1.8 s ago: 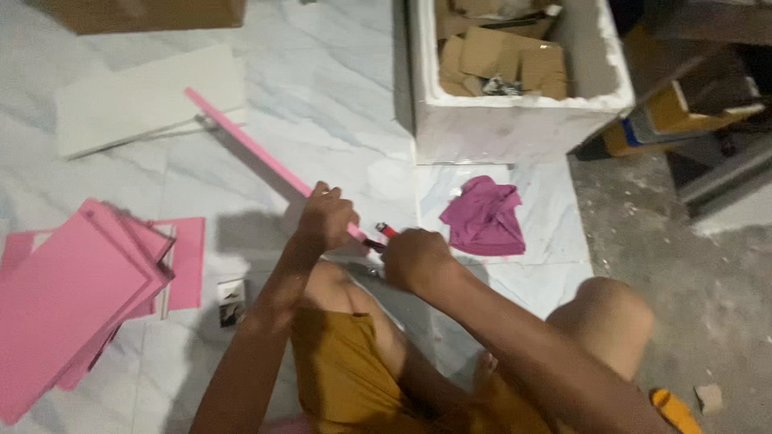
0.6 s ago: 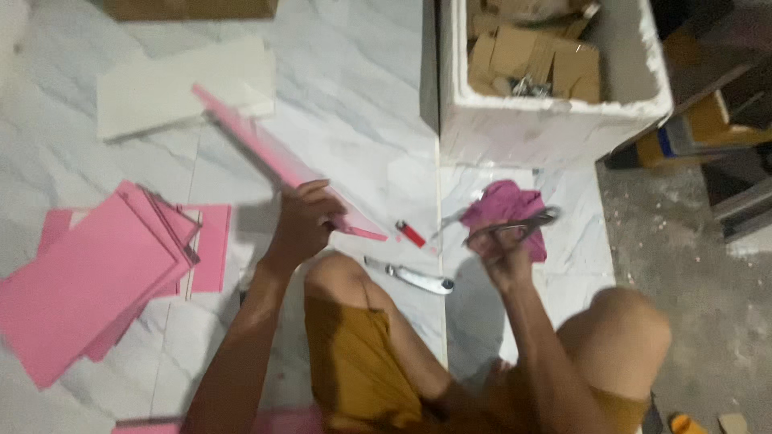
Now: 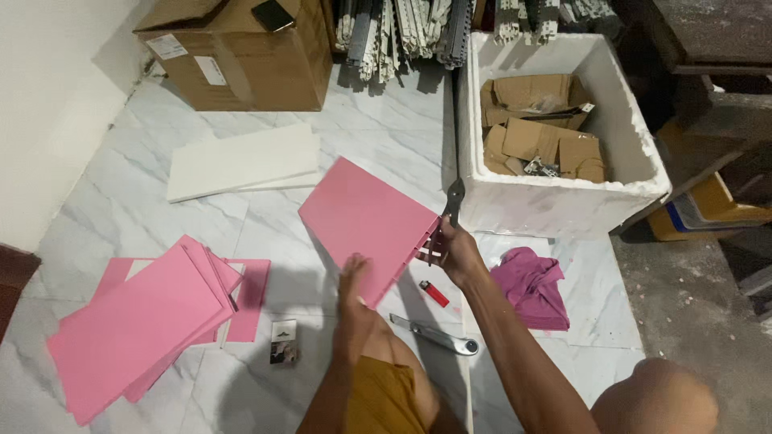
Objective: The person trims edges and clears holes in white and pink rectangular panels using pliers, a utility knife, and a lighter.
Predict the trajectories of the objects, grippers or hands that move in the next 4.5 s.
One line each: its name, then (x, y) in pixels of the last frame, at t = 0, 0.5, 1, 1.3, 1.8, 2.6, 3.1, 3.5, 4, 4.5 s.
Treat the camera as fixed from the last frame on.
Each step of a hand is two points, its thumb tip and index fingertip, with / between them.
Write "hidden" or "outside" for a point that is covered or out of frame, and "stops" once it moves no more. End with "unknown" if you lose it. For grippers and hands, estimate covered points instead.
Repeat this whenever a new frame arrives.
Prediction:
pink rectangular panel: (368, 225) (319, 211) (317, 223) (321, 217) (315, 208) (312, 211) (313, 209) (321, 209) stops
metal pliers: (449, 217) (389, 230) (415, 283) (410, 290) (405, 282) (401, 284) (405, 284) (407, 274) (519, 285) (494, 287)
left hand: (375, 293)/(362, 263) (366, 228)/(339, 220) (373, 249)/(335, 232) (376, 245)/(346, 239) (377, 241)/(367, 249) (372, 251)/(328, 239) (375, 238)/(364, 246) (383, 243)/(347, 236) (383, 248)/(341, 232) (382, 249)/(344, 244)
right hand: (444, 216)/(432, 220) (386, 252)/(388, 251) (415, 293)/(414, 293) (430, 315)/(422, 301) (428, 309)/(422, 295) (418, 312)/(421, 309) (414, 299)/(417, 298) (437, 298)/(439, 300) (518, 306)/(514, 311) (485, 303)/(489, 301)

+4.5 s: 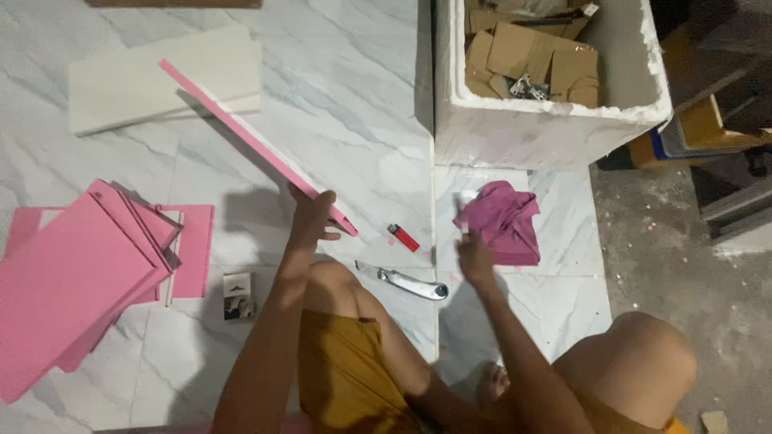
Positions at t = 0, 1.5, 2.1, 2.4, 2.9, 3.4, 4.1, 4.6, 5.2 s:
metal pliers: (466, 229) (404, 197) stops
silver utility knife: (407, 282) (369, 249) (353, 237) (354, 237) (364, 227) (373, 223) stops
left hand: (337, 194)/(294, 187) (322, 208)/(288, 195) (335, 207)/(304, 187) (332, 205)/(290, 190) (343, 191)/(291, 183) (347, 186)/(297, 179) (349, 183)/(296, 178) (346, 177)/(295, 176) (352, 177)/(299, 172)
right hand: (456, 244)/(460, 241) (379, 252)/(372, 243) (359, 239)/(353, 241) (357, 239)/(354, 242) (365, 232)/(364, 232) (372, 226)/(374, 228) (373, 222)/(371, 225) stops

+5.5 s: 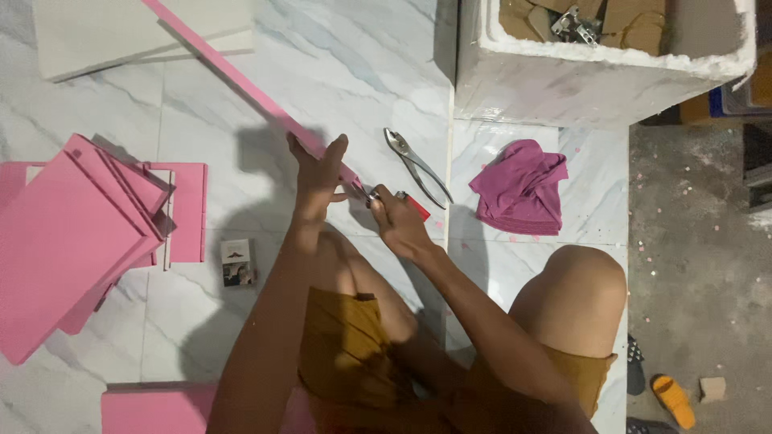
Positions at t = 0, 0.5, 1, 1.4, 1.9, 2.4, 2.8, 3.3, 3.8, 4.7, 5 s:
pink rectangular panel: (256, 94) (289, 168) (332, 127) (275, 116) (258, 100) (258, 94) (261, 98) (264, 98) (262, 101) (241, 96) (238, 98)
silver utility knife: (372, 198) (417, 221) (438, 209) (387, 233) (384, 211) (372, 203) (367, 201) (371, 199) (367, 198) (350, 209) (350, 209)
left hand: (345, 139)/(288, 138) (309, 223)/(313, 208) (377, 202)/(342, 171) (335, 159)/(277, 130) (315, 143)/(263, 117) (319, 148)/(266, 116) (322, 152)/(269, 117) (323, 149)/(267, 113) (323, 152)/(272, 120) (305, 157)/(254, 125) (301, 158)/(249, 125)
right hand: (376, 200)/(373, 208) (417, 177)/(404, 192) (408, 193)/(423, 208) (358, 229)/(371, 232) (381, 213)/(380, 212) (371, 205)/(370, 208) (368, 203)/(369, 208) (371, 202)/(371, 204) (367, 198)/(369, 206) (355, 210)/(352, 222) (351, 214)/(349, 211)

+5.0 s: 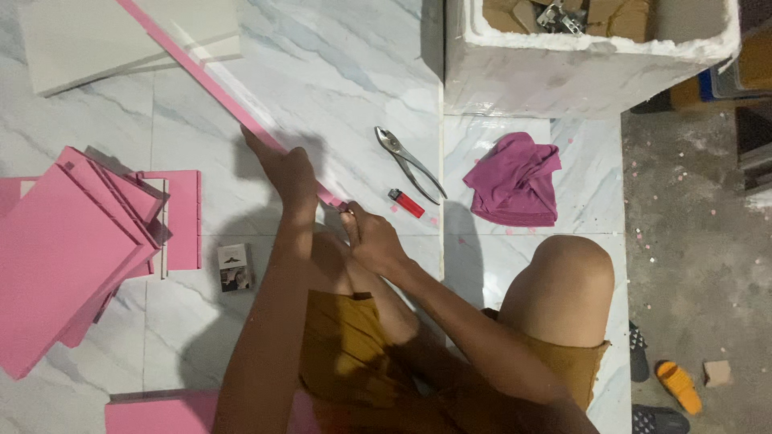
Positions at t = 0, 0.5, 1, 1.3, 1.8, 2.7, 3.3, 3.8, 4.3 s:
pink rectangular panel: (229, 102) (233, 103) (241, 112) (234, 125) (244, 157) (151, 79) (130, 25) (130, 31) (111, 17)
silver utility knife: (345, 209) (345, 209) (357, 213) (358, 222) (413, 245) (400, 248) hidden hidden hidden
left hand: (295, 160)/(242, 129) (298, 159)/(243, 132) (295, 152)/(245, 132) (288, 164)/(240, 142) (228, 195)/(214, 182) (202, 119)/(192, 116) (182, 60)/(182, 68) (196, 62)/(211, 74) (197, 74)/(153, 81)
right hand: (346, 213)/(344, 210) (344, 212)/(345, 208) (353, 217)/(354, 217) (363, 226)/(361, 229) (394, 244)/(408, 224) (401, 264)/(402, 238) unknown

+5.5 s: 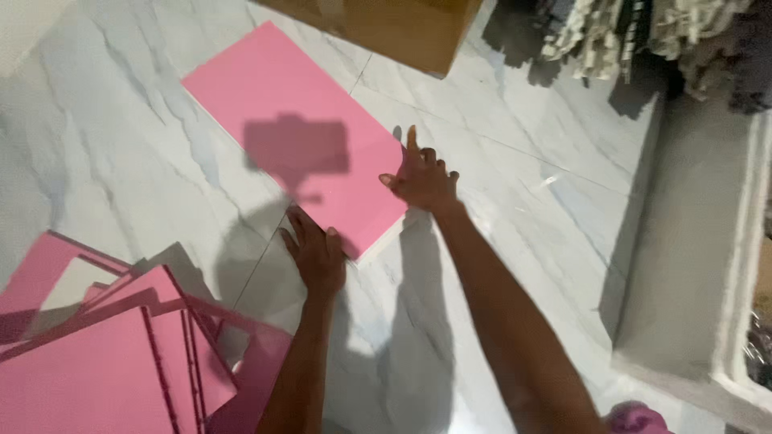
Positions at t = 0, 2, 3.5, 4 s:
pink rectangular panel: (302, 139) (334, 159) stops
metal pliers: outside outside outside (529, 390)
stack of white panels: (379, 241) (406, 220) stops
pink rectangular panel: hidden outside (364, 303) (361, 300)
left hand: (329, 231)/(296, 211) outside outside outside
right hand: (377, 185)/(413, 142) outside outside outside/(553, 422)

